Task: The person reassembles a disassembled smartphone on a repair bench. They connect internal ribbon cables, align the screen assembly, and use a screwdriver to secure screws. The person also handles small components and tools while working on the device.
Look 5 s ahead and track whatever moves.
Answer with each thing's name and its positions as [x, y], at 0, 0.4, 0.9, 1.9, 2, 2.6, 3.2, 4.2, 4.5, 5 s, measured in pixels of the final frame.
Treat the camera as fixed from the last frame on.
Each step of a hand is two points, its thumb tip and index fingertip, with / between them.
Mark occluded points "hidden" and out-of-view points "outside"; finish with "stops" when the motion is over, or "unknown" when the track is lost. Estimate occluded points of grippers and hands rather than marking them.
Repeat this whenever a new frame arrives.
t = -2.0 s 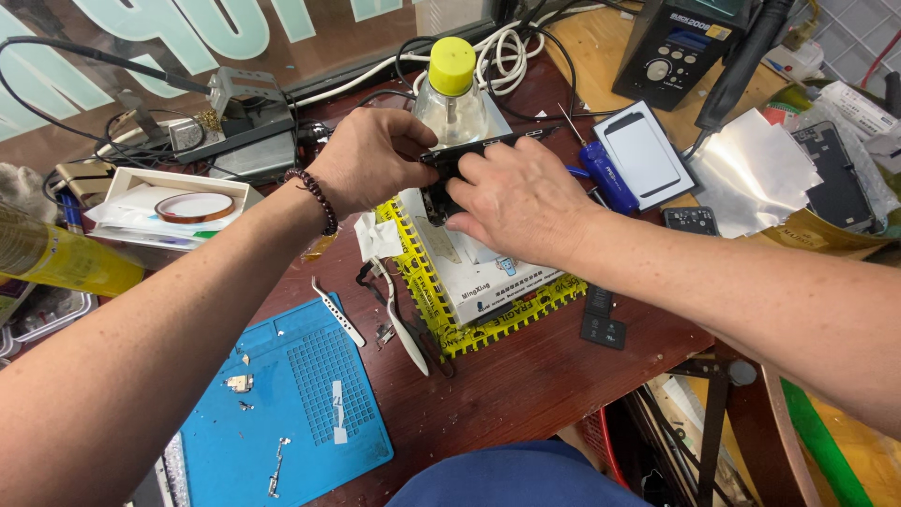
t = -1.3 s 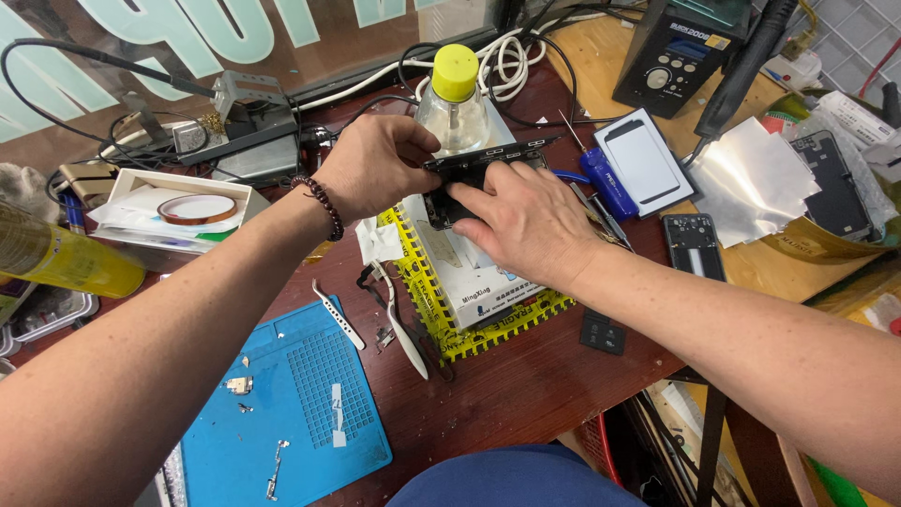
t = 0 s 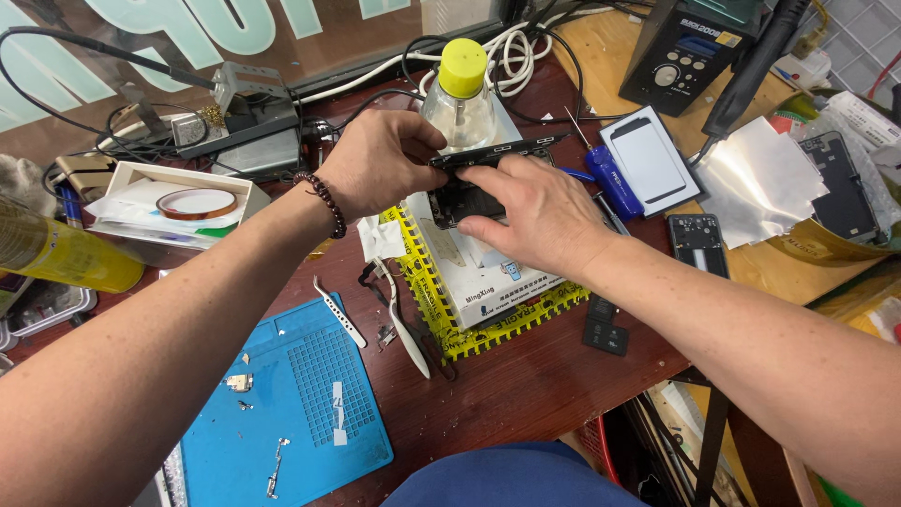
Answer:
opened black smartphone with hinged screen: [486, 158] [485, 160] [478, 160] [493, 140] [491, 143] [495, 156] stops
left hand: [439, 181]/[439, 150] [439, 182]/[439, 149] [436, 182]/[438, 150] [441, 147]/[439, 150] [438, 139]/[435, 150] [425, 149]/[431, 162] [421, 149]/[432, 163] [428, 162]/[436, 170] [424, 154]/[435, 167] [423, 156]/[435, 166]
right hand: [469, 231]/[468, 176] [468, 232]/[463, 188] [465, 230]/[463, 198] [465, 229]/[462, 185] [462, 228]/[465, 182] [585, 130]/[567, 147] [574, 140]/[562, 161] [476, 204]/[447, 197] [600, 173]/[612, 191] [591, 202]/[599, 196]

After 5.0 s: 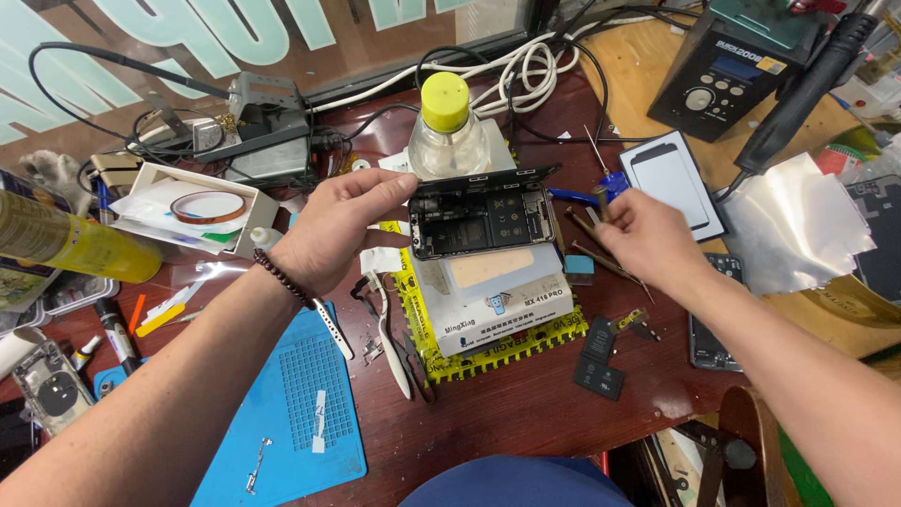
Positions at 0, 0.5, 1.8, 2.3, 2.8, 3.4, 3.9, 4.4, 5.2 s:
opened black smartphone with hinged screen: [480, 190] [468, 191] [460, 189] [460, 189] [468, 194] stops
brass precision screwdriver: [602, 206] [502, 210] [484, 208] [488, 209] [482, 229] [479, 236] [473, 242] [484, 234] [476, 242]
right hand: [599, 230]/[610, 223] [489, 212]/[485, 203] [461, 211]/[465, 206] [462, 212]/[466, 208] [459, 231]/[463, 221] [460, 231]/[466, 219] [456, 238]/[462, 224] [467, 226]/[473, 213] [460, 242]/[465, 223]

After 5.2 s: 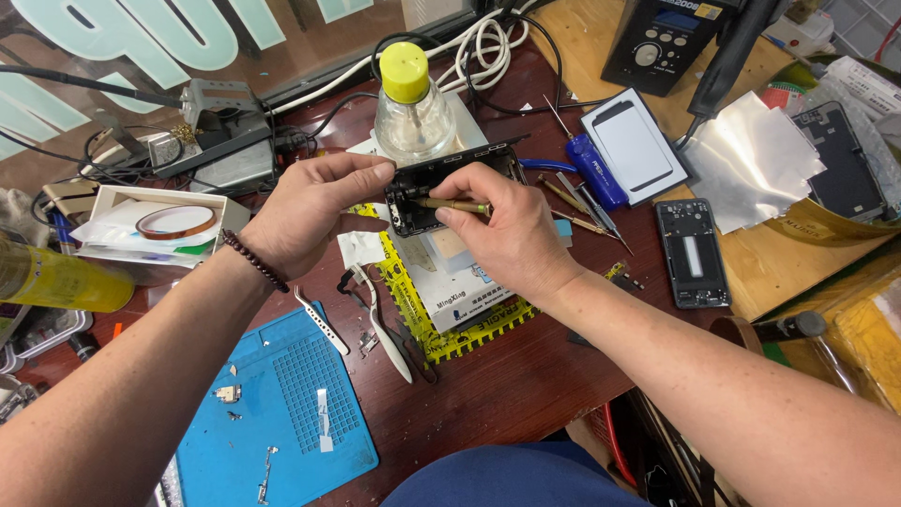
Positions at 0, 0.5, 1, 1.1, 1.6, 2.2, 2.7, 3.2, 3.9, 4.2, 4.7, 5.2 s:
opened black smartphone with hinged screen: [448, 166] [448, 170] [445, 171] [448, 170] [445, 167] [451, 150] [449, 141] [451, 139] [449, 136] [445, 134] [453, 128] [453, 128]
brass precision screwdriver: [456, 206] [451, 212] [452, 213] [451, 213] [452, 210] [603, 187] [603, 249] [585, 245] [585, 245] [585, 245] hidden hidden
left hand: [382, 170]/[397, 173] [389, 177]/[402, 174] [387, 174]/[403, 174] [387, 174]/[403, 174] [385, 170]/[401, 173] [378, 143]/[399, 161] [376, 134]/[398, 157] [375, 127]/[393, 158] [376, 130]/[397, 156] [369, 134]/[389, 166] [342, 196]/[353, 201] [208, 279]/[230, 274]
right hand: [441, 214]/[443, 195] [440, 217]/[441, 196] [442, 214]/[444, 196] [440, 215]/[443, 197] [439, 211]/[443, 194] [602, 168]/[631, 131] [597, 240]/[612, 189] [542, 132]/[531, 128] [520, 135]/[513, 127] [534, 122]/[526, 111] [385, 110]/[357, 154] [160, 224]/[166, 282]

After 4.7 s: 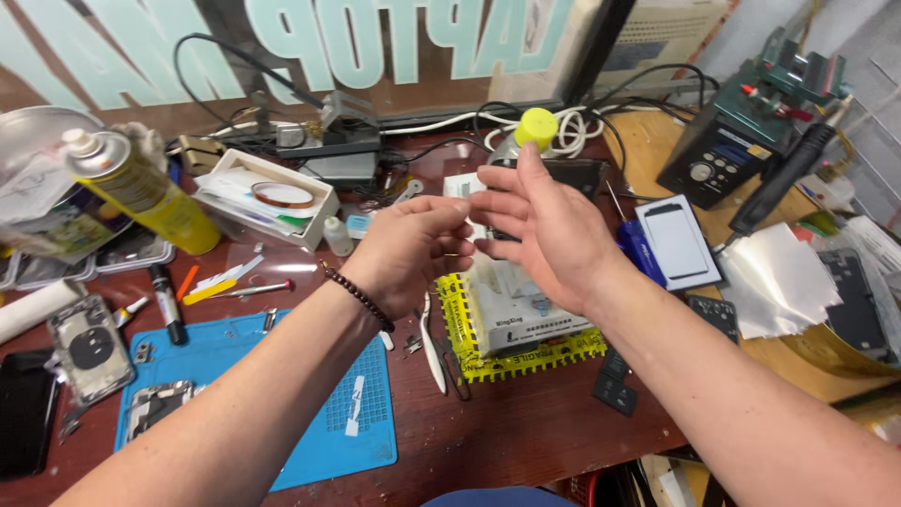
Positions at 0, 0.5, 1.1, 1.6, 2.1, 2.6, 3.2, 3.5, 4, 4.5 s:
left hand: [461, 207]/[467, 214] [350, 238]/[362, 241] outside outside outside outside outside outside outside outside
right hand: [537, 150]/[484, 178] [343, 184]/[309, 232] outside outside outside outside outside outside outside outside

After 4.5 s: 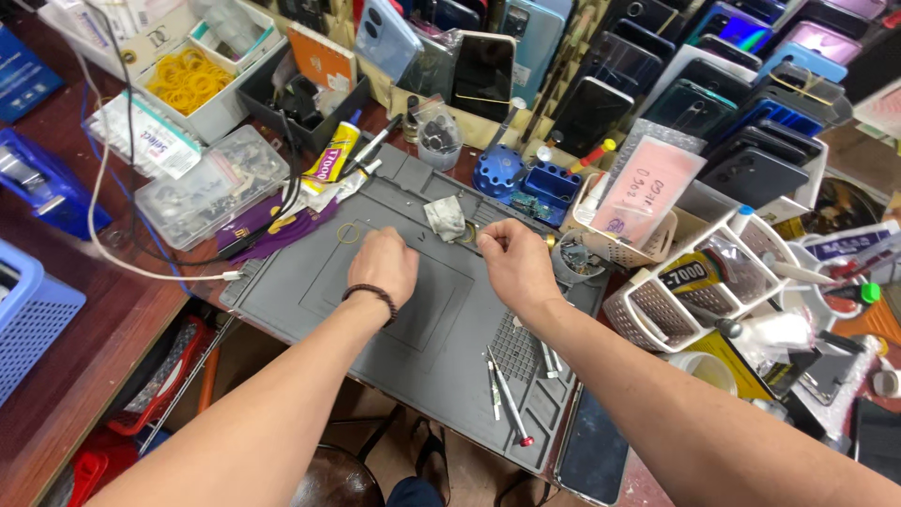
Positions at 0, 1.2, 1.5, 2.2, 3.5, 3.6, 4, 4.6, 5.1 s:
silver screwdriver with red cap: [508, 400] [508, 400] [508, 400] [532, 386] outside outside outside outside outside
small metal bracket plate: [470, 246] hidden hidden hidden hidden hidden hidden hidden outside
left hand: [419, 244]/[406, 243] [444, 204]/[486, 202] [425, 209]/[463, 206] [421, 216]/[461, 216] outside outside outside outside outside
right hand: [478, 234]/[481, 237] [503, 230]/[498, 215] [486, 369]/[498, 354] [506, 334]/[505, 324] outside outside outside outside outside

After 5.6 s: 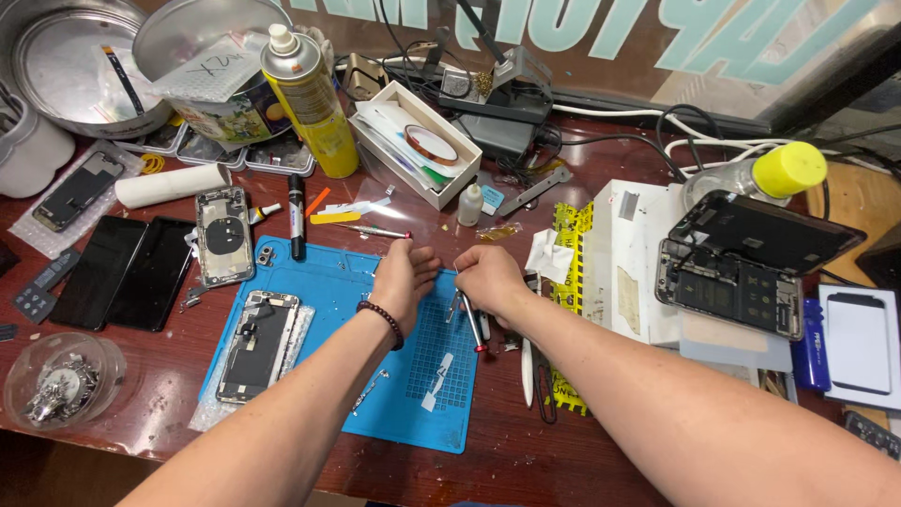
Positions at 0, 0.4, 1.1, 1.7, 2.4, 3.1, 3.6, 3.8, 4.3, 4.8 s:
silver screwdriver with red cap: [472, 320] [462, 327] [483, 325] [485, 336] [476, 313] [490, 295] [526, 286] [539, 272] [569, 274] [621, 263]
small metal bracket plate: [453, 306] [452, 309] [471, 306] [478, 319] [483, 296] [494, 275] [523, 345] [513, 340] stops
left hand: [408, 233]/[439, 247] [405, 244]/[438, 250] [407, 244]/[427, 241] [412, 288]/[410, 263] [471, 300]/[475, 301] [475, 277]/[479, 280] [498, 339]/[487, 346] [479, 313]/[471, 314] [479, 251]/[479, 244] [497, 247]/[494, 241]
right hand: [459, 282]/[455, 271] [450, 288]/[460, 267] [479, 283]/[484, 266] [484, 297]/[488, 282] [472, 317]/[470, 307] [487, 306]/[483, 295] [528, 268]/[519, 260] [541, 274]/[522, 262] [550, 278]/[540, 286] [603, 272]/[579, 274]

